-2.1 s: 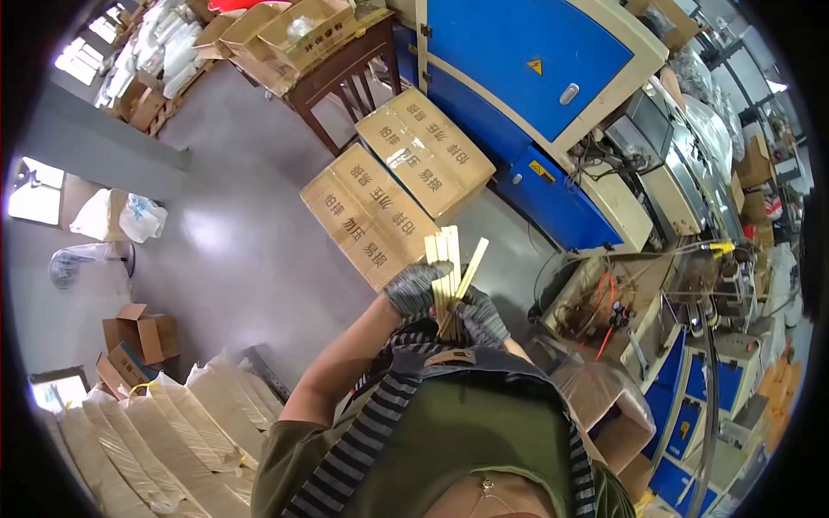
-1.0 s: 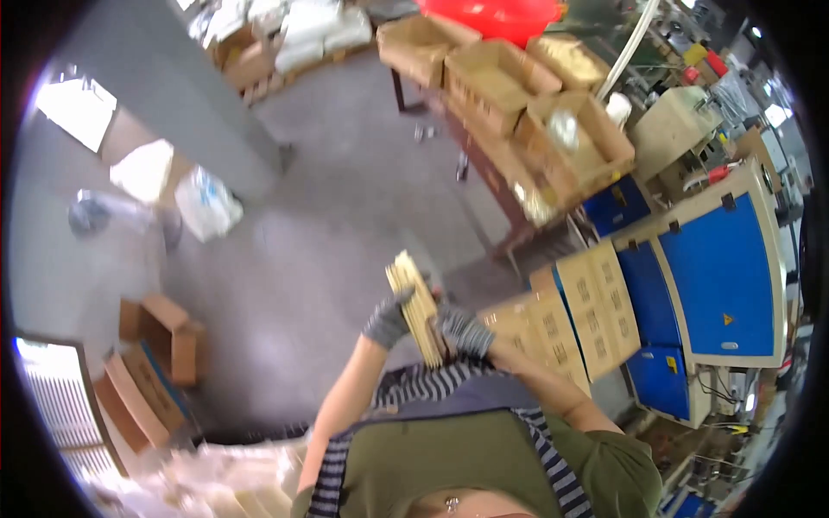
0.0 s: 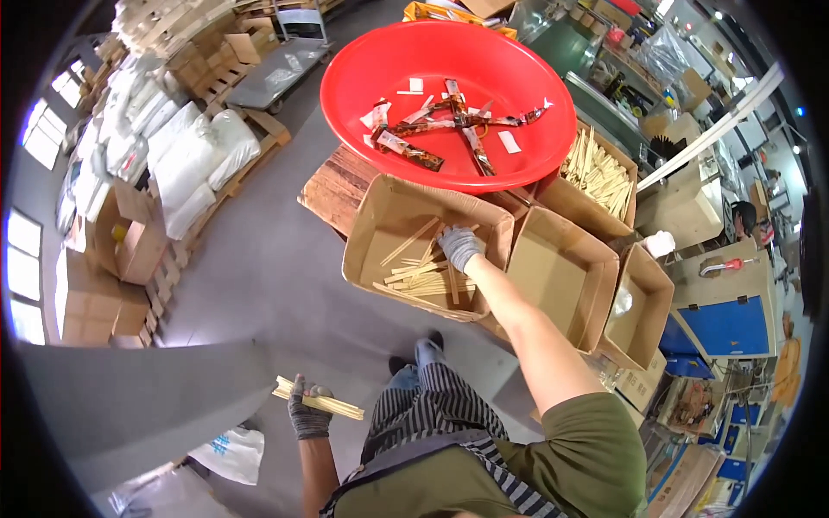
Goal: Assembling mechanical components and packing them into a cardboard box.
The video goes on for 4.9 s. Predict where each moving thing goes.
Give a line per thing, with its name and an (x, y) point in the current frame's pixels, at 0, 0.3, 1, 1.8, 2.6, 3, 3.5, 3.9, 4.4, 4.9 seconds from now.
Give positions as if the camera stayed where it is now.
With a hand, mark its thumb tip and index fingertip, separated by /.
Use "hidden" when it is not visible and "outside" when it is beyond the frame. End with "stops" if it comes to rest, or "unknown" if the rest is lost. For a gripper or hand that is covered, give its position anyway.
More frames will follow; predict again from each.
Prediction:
bundle of wooden chopsticks: (319, 400) (310, 355) (426, 242) (432, 262) (432, 262) hidden hidden hidden hidden hidden
orange and yellow handled scissors: hidden hidden hidden hidden (480, 119) (480, 119) (480, 119) (480, 119) (479, 136) (483, 96)
printed plastic cutlery packet: hidden hidden hidden hidden hidden (455, 87) outside (457, 18) (462, 19) (465, 5)
printed plastic cutlery packet: hidden hidden hidden hidden hidden hidden (465, 130) (465, 130) (465, 130) (472, 87)
left hand: (299, 376)/(300, 386) (292, 330)/(292, 341) (418, 252)/(419, 237) (260, 168)/(265, 175) (334, 70)/(340, 78) (370, 53)/(377, 57) (422, 14)/(450, 0) (465, 14)/(472, 25) (472, 10)/(481, 24) (478, 0)/(482, 5)
right hand: (446, 240)/(445, 235) (421, 274)/(407, 250) (432, 300)/(435, 294) (327, 234)/(331, 229) (409, 153)/(414, 149) (439, 101)/(444, 95) outside (514, 54)/(516, 59) (471, 145)/(479, 151) (468, 94)/(484, 103)

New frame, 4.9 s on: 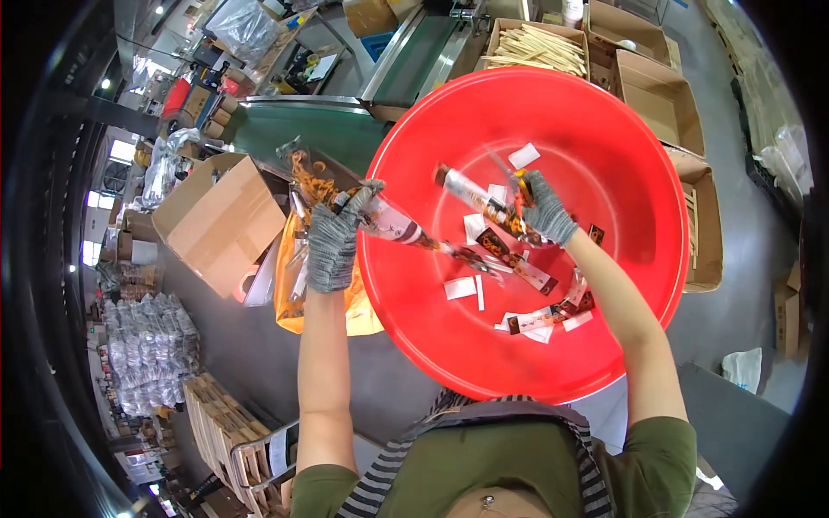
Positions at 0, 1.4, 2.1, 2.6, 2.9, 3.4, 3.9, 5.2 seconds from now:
orange and yellow handled scissors: (517, 184) (613, 234) (541, 260) (584, 262) (580, 251) (591, 279) (574, 266) (569, 299)
printed plastic cutlery packet: (382, 216) (505, 223) (345, 149) (267, 208) (313, 246) hidden hidden hidden
printed plastic cutlery packet: (484, 205) (544, 325) stops
printed plastic cutlery packet: (517, 262) (517, 262) (522, 257) (552, 275) (526, 263) (534, 278) (509, 244) (535, 317)
left hand: (368, 192)/(375, 184) (443, 264)/(437, 259) (205, 117)/(206, 105) (198, 229)/(198, 226) (317, 268)/(313, 248) (380, 241)/(367, 223) (332, 267)/(332, 260) (457, 228)/(441, 220)
right hand: (511, 207)/(518, 184) (588, 235)/(599, 238) (547, 269)/(545, 267) (563, 283)/(565, 268) (556, 288)/(558, 265) (562, 308)/(570, 285) (533, 290)/(551, 271) (541, 328)/(551, 313)

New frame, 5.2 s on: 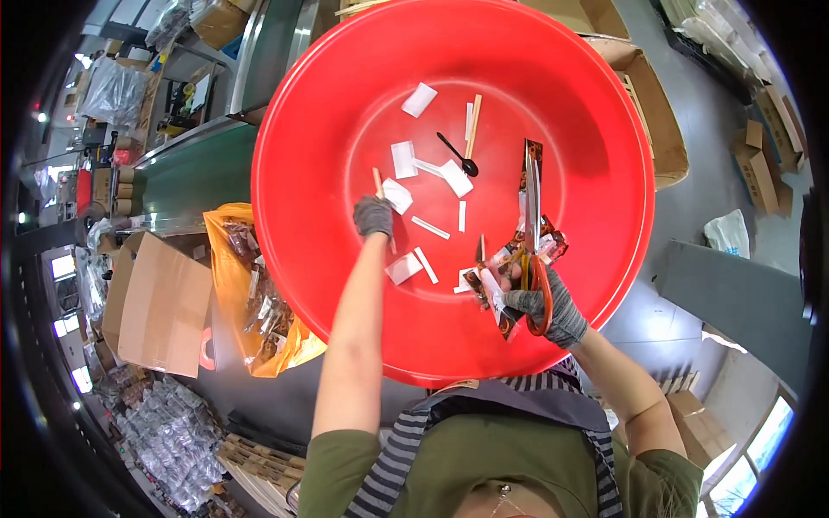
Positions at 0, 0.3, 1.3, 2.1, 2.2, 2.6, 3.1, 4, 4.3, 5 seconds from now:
orange and yellow handled scissors: (532, 253) (596, 236) (682, 216) (681, 218) (703, 216) (711, 244) hidden (677, 396) (626, 480) (594, 449)
printed plastic cutlery packet: (497, 290) (531, 281) (542, 237) (601, 202) (621, 191) (605, 235) (482, 200) (433, 203) (426, 215) (440, 219)
printed plastic cutlery packet: (497, 264) (497, 264) hidden (518, 246) (518, 246) (492, 219) (477, 204) (479, 208) (473, 216) (481, 220)
left hand: (385, 201)/(365, 198) (255, 236)/(233, 225) (557, 228)/(561, 210) (495, 283)/(479, 244) (492, 298)/(480, 268) (460, 235)/(459, 223) (504, 237)/(497, 195) (419, 188)/(413, 170) (422, 199)/(417, 174) (429, 210)/(429, 193)
right hand: (509, 296)/(515, 273) (545, 285)/(555, 264) (580, 263)/(596, 241) (640, 205)/(654, 195) (660, 204)/(676, 200) (656, 242)/(675, 226) (527, 253)/(533, 213) (556, 217)/(565, 153) (540, 224)/(540, 168) (541, 243)/(547, 173)

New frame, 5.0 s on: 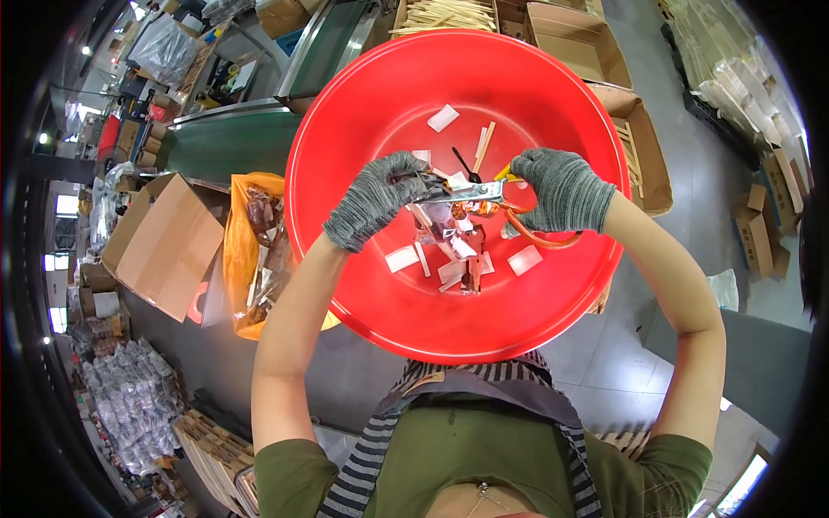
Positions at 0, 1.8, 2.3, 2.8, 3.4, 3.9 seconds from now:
orange and yellow handled scissors: (495, 190) (513, 202) (531, 172) (516, 185) stops
printed plastic cutlery packet: (434, 214) (473, 238) (473, 238) (486, 237) (447, 168) (394, 157)
printed plastic cutlery packet: (466, 210) (446, 225) (446, 225) (446, 225) (398, 164) (369, 129)
left hand: (425, 185)/(427, 173) (349, 173)/(354, 161) (354, 203)/(338, 198) (430, 206)/(422, 208) (405, 152)/(393, 130) (390, 118)/(380, 90)
right hand: (512, 225)/(523, 174) (523, 232)/(546, 213) (515, 197)/(535, 182) (494, 212)/(500, 202) (474, 160)/(469, 149) (400, 111)/(390, 97)

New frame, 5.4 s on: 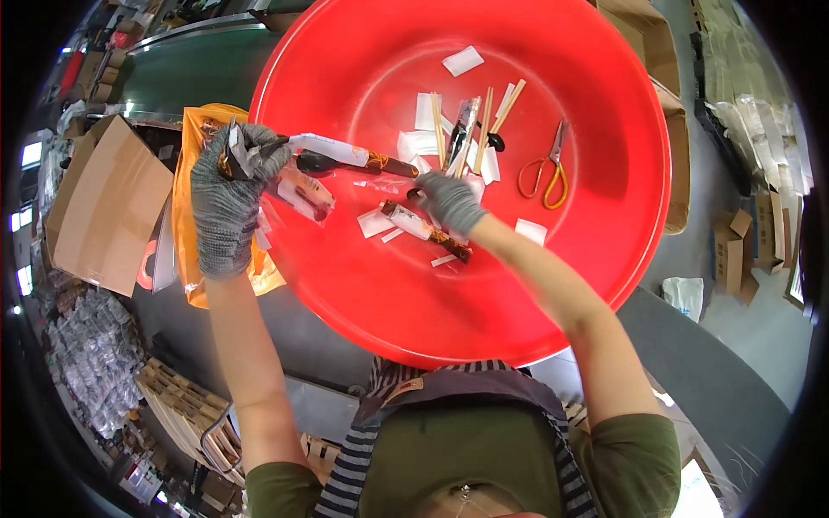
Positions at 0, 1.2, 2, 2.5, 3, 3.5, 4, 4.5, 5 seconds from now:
orange and yellow handled scissors: (553, 161) (553, 161) (553, 161) (553, 161) (554, 156) (531, 172) (486, 265) (490, 275) (505, 228)
printed plastic cutlery packet: (301, 189) (326, 181) (396, 248) (402, 243) (408, 244) (410, 191) (424, 214) (422, 221) (354, 232)
printed plastic cutlery packet: (339, 153) (375, 133) (464, 275) (444, 276) (421, 210) (394, 223) (400, 271) (401, 277) (374, 191)
printed plastic cutlery packet: (426, 231) (565, 87) (350, 28) (164, 124) stops
left hand: (285, 152)/(272, 141) (295, 124)/(282, 110) (325, 129)/(357, 137) (382, 164)/(394, 166) (436, 244)/(430, 183) (381, 235)/(386, 182) (379, 271)/(397, 224) (370, 268)/(398, 230) (372, 216)/(385, 217)
right hand: (418, 201)/(424, 187) (561, 68)/(560, 53) (392, 174)/(395, 153) (431, 157)/(435, 143) (527, 164)/(544, 159) (523, 181)/(524, 175) (485, 292)/(485, 270) (491, 314)/(497, 287) (526, 225)/(483, 254)

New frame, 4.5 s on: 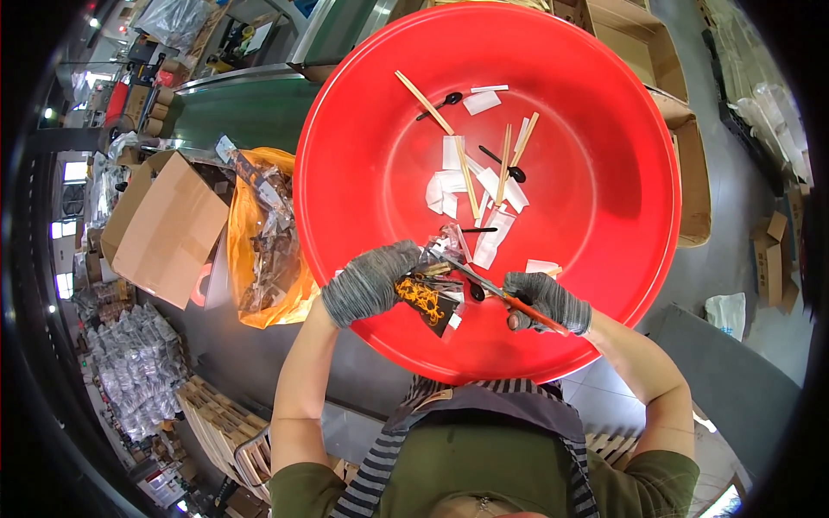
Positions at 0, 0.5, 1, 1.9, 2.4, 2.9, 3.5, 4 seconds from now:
orange and yellow handled scissors: (499, 293) (513, 250) (558, 246) (551, 216) (531, 219) stops
printed plastic cutlery packet: (443, 249) (381, 257) (413, 266) (424, 300) (435, 300) (268, 287) (284, 247) hidden
printed plastic cutlery packet: (425, 298) (396, 223) (416, 253) (434, 294) (476, 281) hidden hidden hidden
left hand: (399, 290)/(422, 257) (396, 244)/(410, 246) (420, 246)/(431, 240) (425, 275)/(444, 265) (441, 286)/(450, 278) (270, 294)/(277, 282) (301, 207)/(298, 214) (288, 236)/(279, 225)
right hand: (504, 330)/(511, 306) (535, 248)/(499, 277) (567, 255)/(543, 260) (539, 233)/(558, 229) (497, 316)/(494, 311) (488, 195)/(490, 182) (493, 126)/(501, 124) (504, 155)/(492, 161)

